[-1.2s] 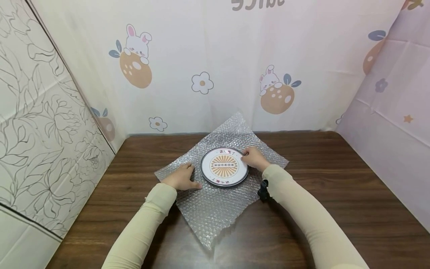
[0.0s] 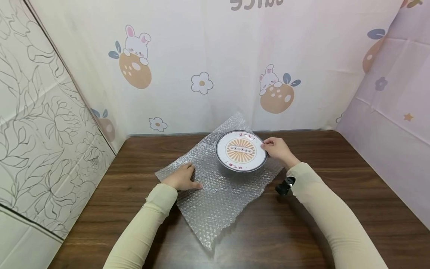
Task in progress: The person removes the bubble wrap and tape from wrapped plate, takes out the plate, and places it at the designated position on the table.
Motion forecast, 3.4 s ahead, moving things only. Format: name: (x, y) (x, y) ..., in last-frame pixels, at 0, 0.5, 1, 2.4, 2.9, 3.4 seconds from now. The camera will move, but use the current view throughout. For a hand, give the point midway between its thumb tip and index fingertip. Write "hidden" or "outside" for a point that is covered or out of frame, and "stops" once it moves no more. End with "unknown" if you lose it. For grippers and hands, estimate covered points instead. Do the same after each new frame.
white plate with orange sunburst pattern: (241, 150) (273, 143) (298, 146) hidden (321, 165) (321, 165)
right hand: (269, 146) (302, 141) (331, 148) unknown

